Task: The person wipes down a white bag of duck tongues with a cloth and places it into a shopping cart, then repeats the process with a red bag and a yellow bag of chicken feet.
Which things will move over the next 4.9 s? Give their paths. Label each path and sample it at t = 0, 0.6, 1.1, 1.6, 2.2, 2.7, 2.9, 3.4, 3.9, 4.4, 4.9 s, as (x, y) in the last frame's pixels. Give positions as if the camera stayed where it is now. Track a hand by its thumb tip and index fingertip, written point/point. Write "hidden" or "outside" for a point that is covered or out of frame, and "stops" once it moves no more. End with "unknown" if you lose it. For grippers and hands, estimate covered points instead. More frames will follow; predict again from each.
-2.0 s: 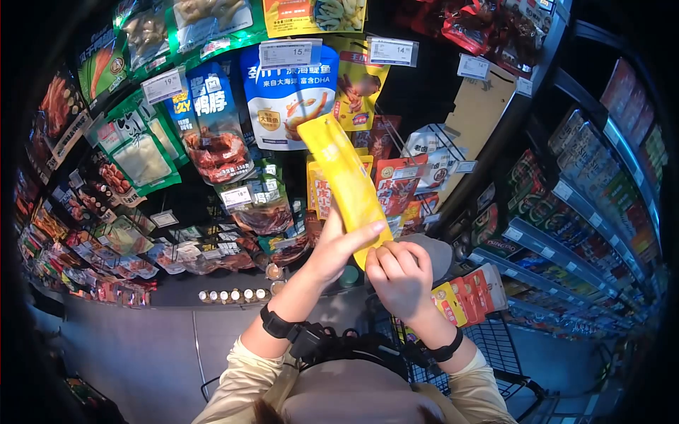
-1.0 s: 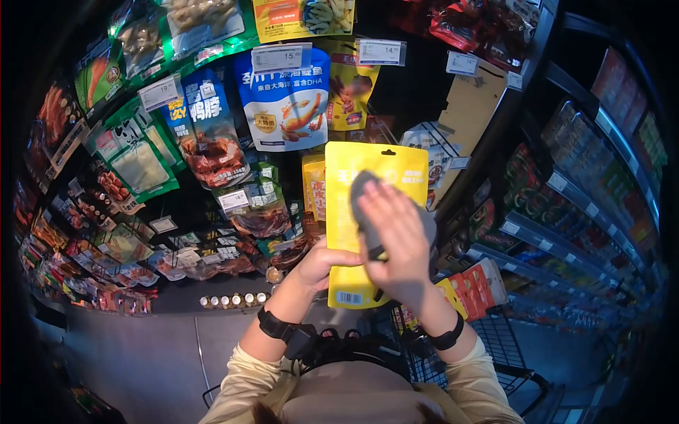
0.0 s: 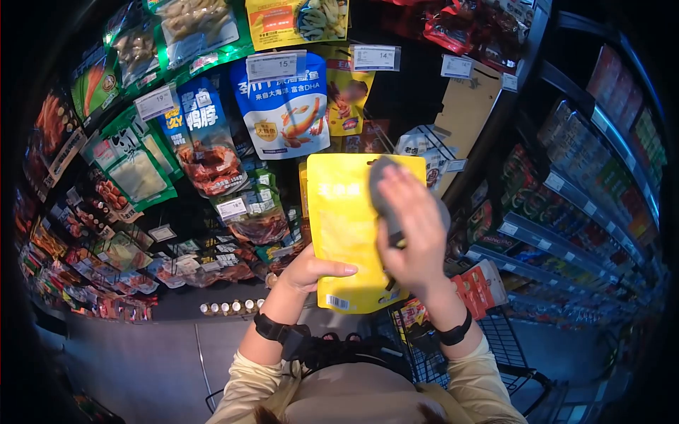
yellow bag of chicken feet: (363, 231) (371, 227) (341, 210) (336, 201) (339, 201) (341, 196) (338, 210) (350, 212) (352, 212) (354, 204) (371, 216)
gray cloth: (404, 202) (375, 224) (377, 234) (383, 253) (383, 235) (375, 265) (396, 244) (395, 249) (407, 249) (418, 231) (402, 221)
left hand: (354, 272)/(364, 231) (355, 260)/(362, 229) (319, 213)/(345, 200) (299, 190)/(332, 180) (307, 185)/(344, 175) (298, 182)/(333, 169) (307, 190)/(334, 182) (320, 201)/(341, 194) (323, 203)/(340, 195) (348, 212)/(354, 197) (372, 238)/(375, 218)
right hand: (391, 225)/(388, 184) (359, 252)/(339, 214) (367, 261)/(357, 224) (373, 275)/(359, 246) (370, 259)/(358, 227) (364, 293)/(346, 275) (400, 256)/(403, 229) (376, 264)/(378, 237) (386, 262)/(385, 236) (419, 245)/(421, 221) (393, 246)/(390, 208)

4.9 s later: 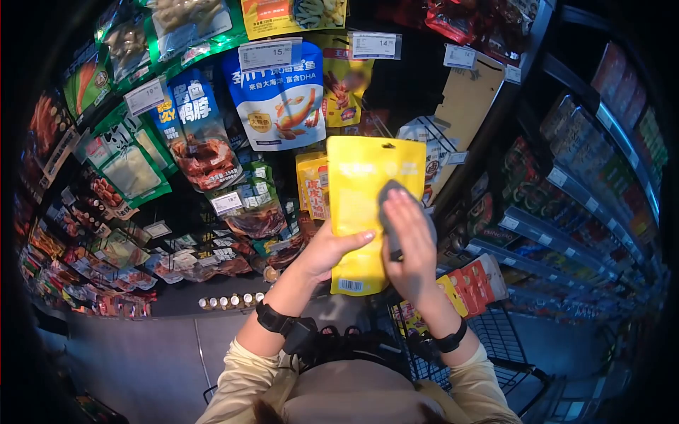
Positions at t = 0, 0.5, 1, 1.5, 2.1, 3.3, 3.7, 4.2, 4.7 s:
yellow bag of chicken feet: (370, 212) (376, 210) (406, 211) (474, 287) (439, 308) (427, 298) stops
yellow bag of chicken feet: (346, 84) (346, 84) (346, 84) (346, 84) (346, 84) (346, 84) (346, 84) (358, 98) (375, 142)
gray cloth: (403, 216) (389, 214) (413, 259) (474, 333) (431, 344) (403, 144) (353, 110) (393, 124) (430, 179)
left hand: (372, 233)/(374, 212) (379, 238)/(379, 212) (391, 242)/(404, 204) (448, 296)/(449, 274) (429, 305)/(422, 302) (359, 161)/(362, 157) (330, 119)/(325, 104) (330, 116)/(312, 112) (366, 145)/(369, 136)
right hand: (393, 241)/(391, 202) (382, 235)/(390, 198) (398, 254)/(410, 234) (476, 303)/(474, 299) (433, 319)/(432, 319) (390, 138)/(392, 127) (351, 95)/(352, 98) (386, 97)/(380, 101) (418, 145)/(408, 146)

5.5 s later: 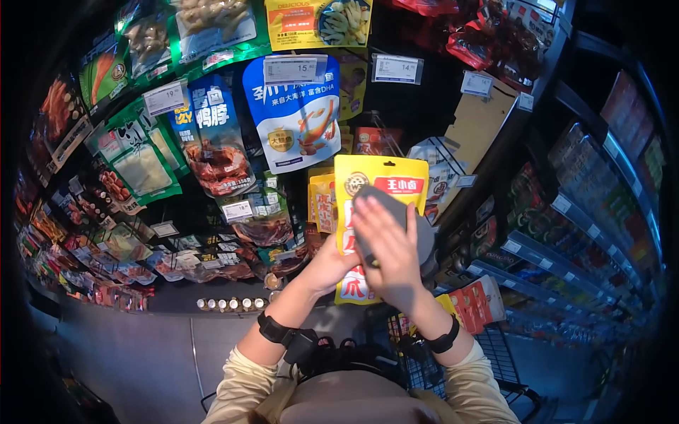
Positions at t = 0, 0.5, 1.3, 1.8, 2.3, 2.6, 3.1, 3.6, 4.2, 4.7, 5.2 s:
yellow bag of chicken feet: (377, 228) (377, 231) (391, 243) (375, 228) (362, 223) (371, 232) (360, 221) (355, 217) (361, 216) (356, 213) (344, 202)
gray cloth: (393, 224) (380, 235) (397, 212) (387, 228) (404, 230) (418, 209) (390, 238) (395, 232) (385, 231) (394, 231) (395, 251)
left hand: (370, 250)/(372, 226) (368, 257)/(371, 228) (375, 269)/(379, 244) (364, 253)/(364, 226) (351, 255)/(352, 224) (356, 266)/(361, 233) (351, 242)/(352, 216) (347, 246)/(354, 217) (329, 209)/(353, 201) (324, 209)/(351, 203) (312, 198)/(342, 192)
right hand: (365, 247)/(356, 218) (358, 268)/(347, 222) (377, 234)/(365, 197) (369, 257)/(355, 215) (388, 253)/(384, 216) (400, 232)/(394, 196) (377, 268)/(361, 228) (377, 262)/(367, 224) (371, 258)/(355, 218) (376, 256)/(370, 220) (388, 275)/(374, 239)

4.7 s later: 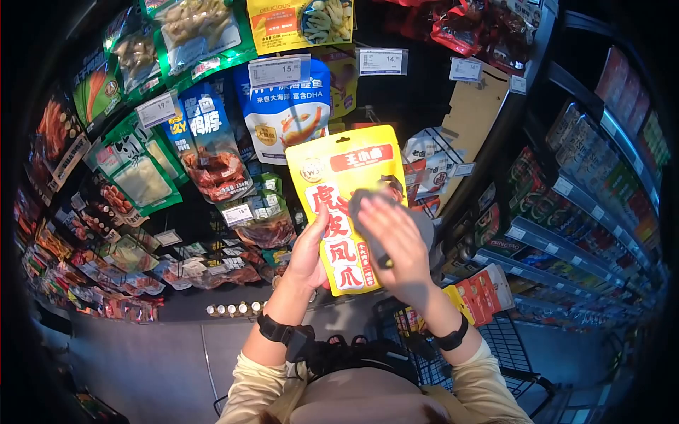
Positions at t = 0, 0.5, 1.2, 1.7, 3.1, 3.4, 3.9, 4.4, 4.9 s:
yellow bag of chicken feet: (352, 208) (339, 198) (341, 193) (328, 185) (337, 200) (369, 224) (385, 237) (367, 226) (358, 218)
gray cloth: (389, 224) (393, 243) (394, 224) (387, 263) (418, 270) (406, 231) (386, 228) (386, 231) (395, 227)
left hand: (319, 206)/(346, 198) (306, 196)/(336, 188) (302, 192)/(333, 180) (290, 184)/(322, 171) (336, 224)/(340, 198) (366, 253)/(370, 221) (375, 268)/(385, 234) (358, 251)/(365, 222) (352, 225)/(360, 207)
right hand: (374, 250)/(364, 214) (388, 269)/(370, 233) (393, 250)/(392, 213) (368, 293)/(353, 275) (413, 268)/(423, 252) (376, 263)/(381, 223) (371, 267)/(354, 227) (378, 266)/(358, 230) (375, 258)/(376, 220)

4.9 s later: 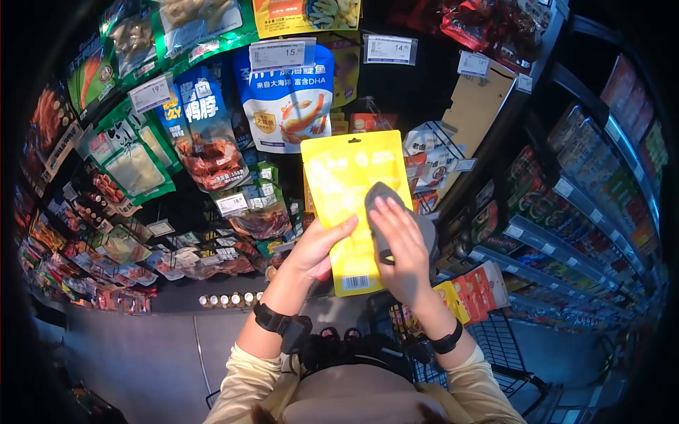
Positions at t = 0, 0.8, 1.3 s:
yellow bag of chicken feet: (359, 211) (372, 200) (453, 253)
gray cloth: (398, 222) (428, 259) (482, 297)
left hand: (352, 218)/(361, 200) (348, 191)/(370, 184) (455, 261)/(457, 235)
right hand: (375, 253)/(378, 213) (417, 278)/(415, 259) (477, 293)/(486, 278)

